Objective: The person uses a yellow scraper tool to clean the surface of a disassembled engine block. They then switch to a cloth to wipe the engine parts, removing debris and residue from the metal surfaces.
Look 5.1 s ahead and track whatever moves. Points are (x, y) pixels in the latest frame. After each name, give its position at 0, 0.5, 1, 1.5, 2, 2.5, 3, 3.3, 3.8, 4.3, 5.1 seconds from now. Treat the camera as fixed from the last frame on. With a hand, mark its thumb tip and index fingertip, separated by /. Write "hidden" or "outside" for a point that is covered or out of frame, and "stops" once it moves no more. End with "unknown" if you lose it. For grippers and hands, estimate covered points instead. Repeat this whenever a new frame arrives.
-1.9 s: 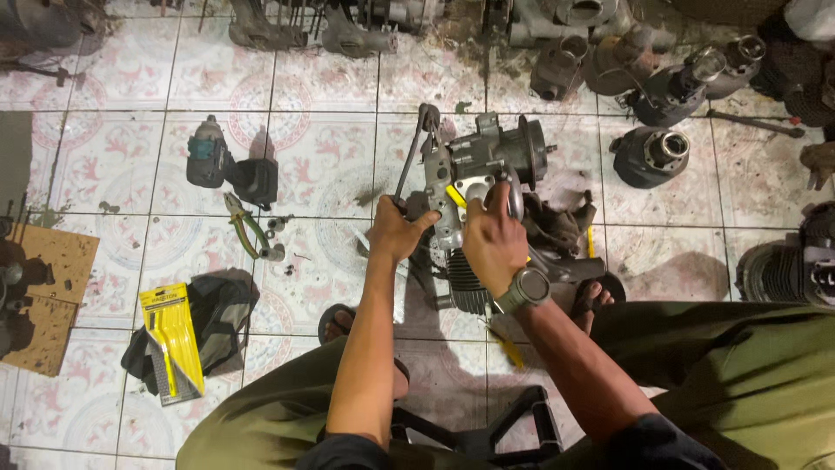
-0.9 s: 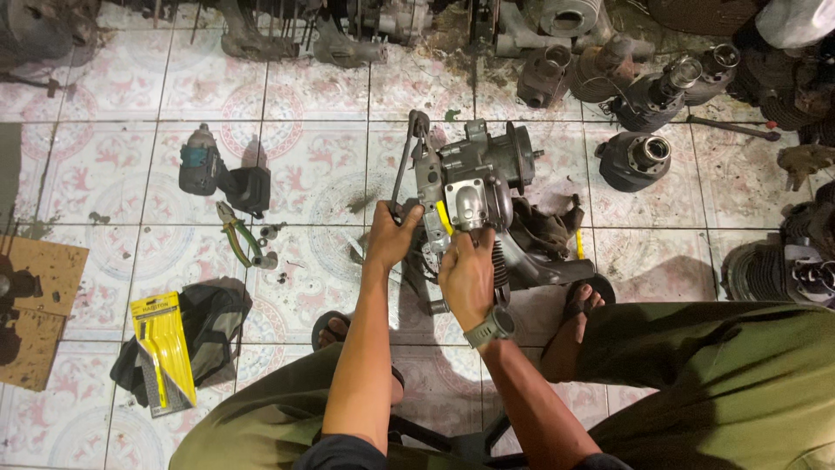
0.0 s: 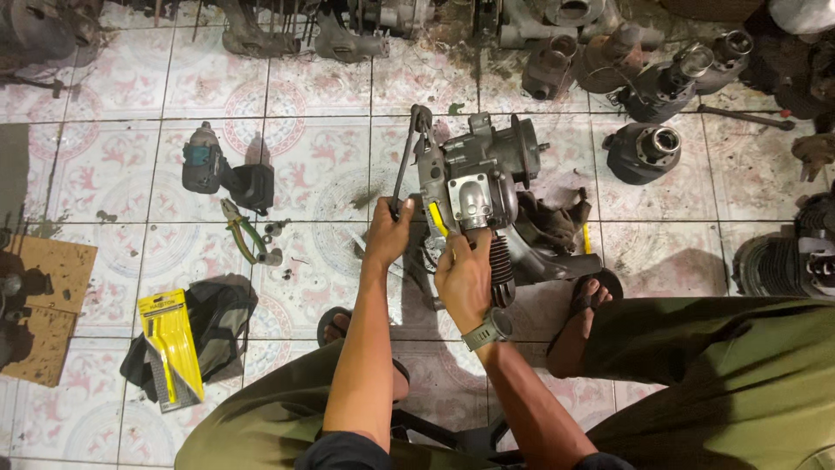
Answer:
yellow scraper brush: (440, 221) (429, 229) (439, 220) (436, 226) (444, 230) (448, 257) (484, 270) (534, 241) (570, 225) (550, 229) (524, 246)
left hand: (406, 201)/(398, 211) (389, 195)/(399, 204) (390, 197)/(403, 201) (389, 196)/(402, 202) (393, 195)/(401, 196) (414, 195)/(415, 202) (431, 196)/(403, 182) (475, 243)/(467, 239) (488, 258)/(479, 226) (444, 219)/(427, 205) (437, 209)/(406, 186)
right hand: (452, 248)/(452, 242) (448, 252)/(447, 249) (457, 244)/(451, 244) (456, 248)/(453, 248) (461, 253)/(464, 263) (465, 272)/(467, 277) (491, 285)/(496, 277) (531, 260)/(535, 252) (572, 246)/(573, 239) (553, 239)/(557, 235) (526, 255)/(533, 248)

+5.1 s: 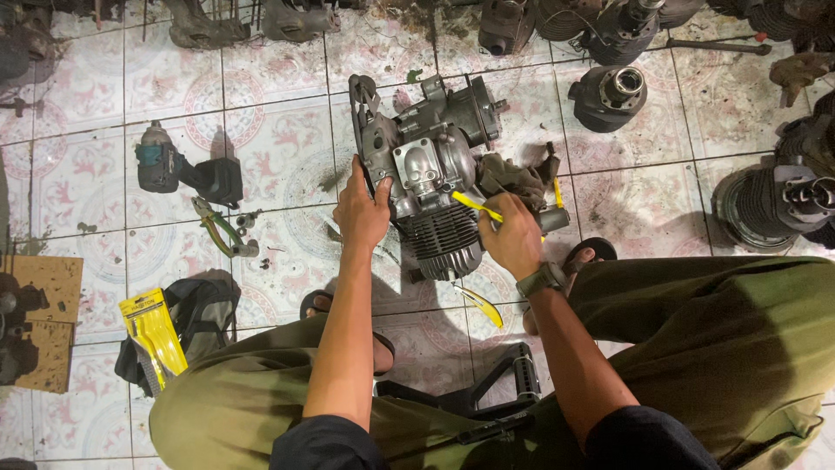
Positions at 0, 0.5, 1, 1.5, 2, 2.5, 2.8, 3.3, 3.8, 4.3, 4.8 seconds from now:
yellow scraper brush: (478, 206) (457, 246) (454, 317) (479, 307) stops
dirty brown cloth: (517, 178) (517, 178) (517, 178) (511, 173) (551, 148) (582, 91) (592, 120) (544, 196) (463, 224) (456, 192) (466, 237)
left hand: (386, 178)/(354, 159) (339, 217)/(344, 224) (348, 219)/(339, 221) (340, 169)/(344, 166) (340, 151)/(345, 148) (386, 137)/(392, 136) (373, 145)/(380, 174) (528, 198)/(529, 200) (385, 226)/(384, 226) (375, 162)/(356, 156) (375, 161)/(358, 155)
right hand: (482, 215)/(488, 208) (461, 259)/(462, 251) (470, 291)/(456, 282) (514, 177)/(520, 176) (569, 132)/(572, 137) (634, 71)/(625, 63) (633, 88)/(623, 79) (532, 188)/(553, 164) (445, 207)/(454, 195) (438, 221)/(432, 207) (439, 220)/(452, 220)

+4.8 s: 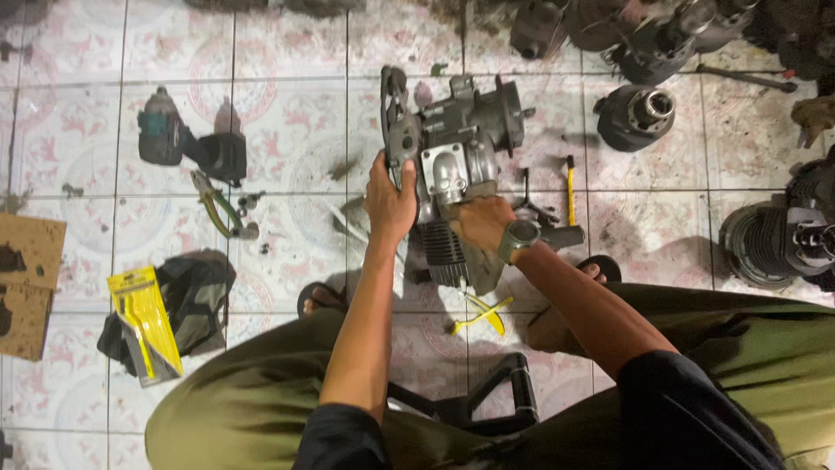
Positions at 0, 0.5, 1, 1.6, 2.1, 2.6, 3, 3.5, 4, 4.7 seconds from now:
dirty brown cloth: (481, 251) (479, 248) (479, 220) (488, 214) (491, 216) (486, 221) (487, 229) (491, 215) (496, 222) (478, 209)
right hand: (455, 230)/(467, 230) (465, 229)/(452, 220) (458, 226)/(456, 216) (477, 220)/(473, 209) (471, 235)/(467, 212) (479, 240)/(464, 214) (486, 229)/(466, 212) (480, 230)/(462, 210) (481, 219)/(486, 212) (466, 226)/(464, 211)

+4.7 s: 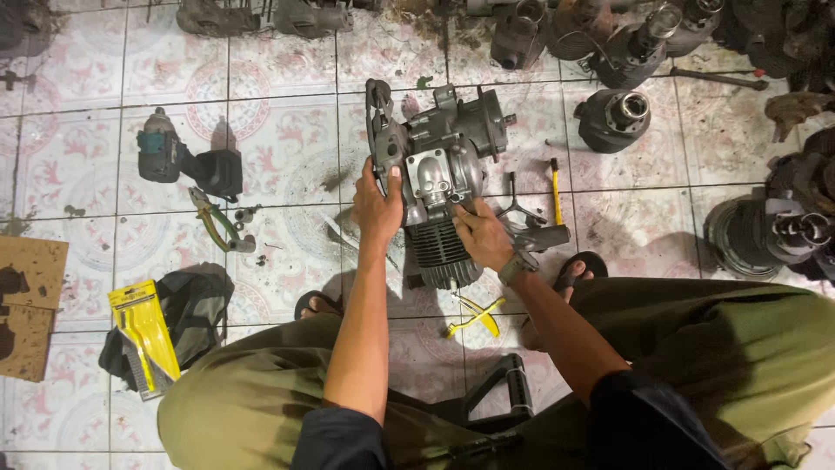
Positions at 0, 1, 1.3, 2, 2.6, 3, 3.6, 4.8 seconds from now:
dirty brown cloth: (468, 209) (479, 232) (471, 215) (480, 212) (471, 222) (463, 226) stops
right hand: (457, 225)/(455, 211) (489, 210)/(479, 207) (453, 216)/(446, 208) (444, 225)/(444, 211) (446, 234)/(438, 218) (407, 221)/(408, 188) (398, 211)/(407, 172) (431, 248)/(422, 217)

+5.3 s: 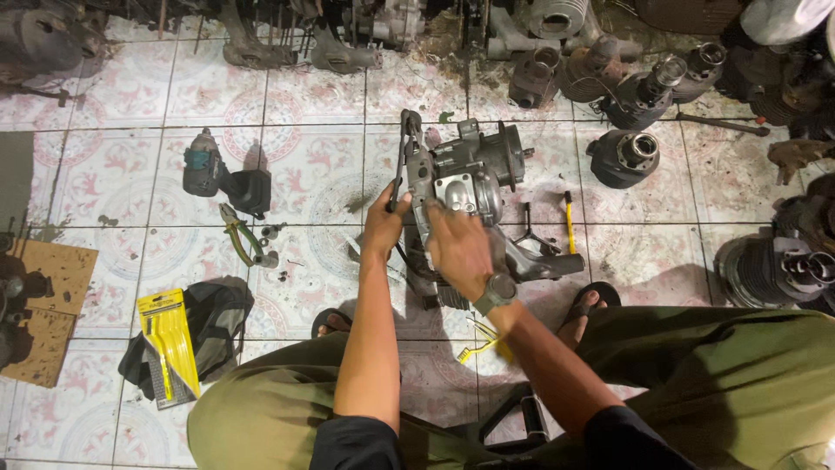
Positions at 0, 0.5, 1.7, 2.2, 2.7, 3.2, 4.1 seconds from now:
dirty brown cloth: (489, 243) (455, 185) (522, 212) (507, 216) (498, 189) (495, 168) (487, 169)
left hand: (406, 195)/(396, 182) (411, 196)/(400, 184) (415, 195)/(393, 189) (412, 195)/(399, 189) (410, 196)/(399, 189) (411, 195)/(399, 188) (437, 193)/(399, 182)
right hand: (434, 234)/(427, 209) (428, 214)/(421, 192) (556, 186)/(550, 180) (524, 206)/(520, 201) (489, 200)/(483, 185) (489, 166)/(490, 159) (472, 182)/(474, 168)

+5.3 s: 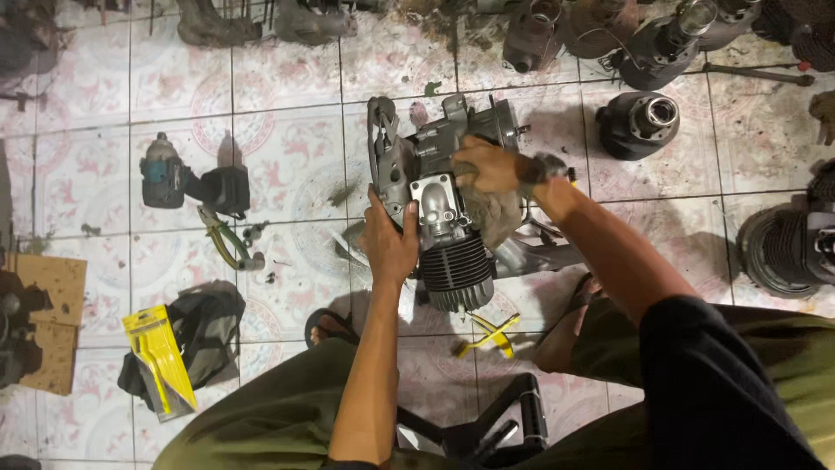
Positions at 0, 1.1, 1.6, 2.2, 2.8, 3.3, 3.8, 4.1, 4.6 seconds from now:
dirty brown cloth: (491, 206) (485, 179) (514, 223) (502, 211) (482, 214) (486, 213) (535, 226) (511, 219) (492, 241)
right hand: (456, 189)/(454, 171) (475, 193)/(467, 184) (527, 193)/(519, 186) (503, 224)/(481, 210) (482, 235)/(466, 220) (478, 216)/(474, 203) (547, 221)/(542, 195) (507, 222)/(510, 202) (483, 242)/(492, 240)

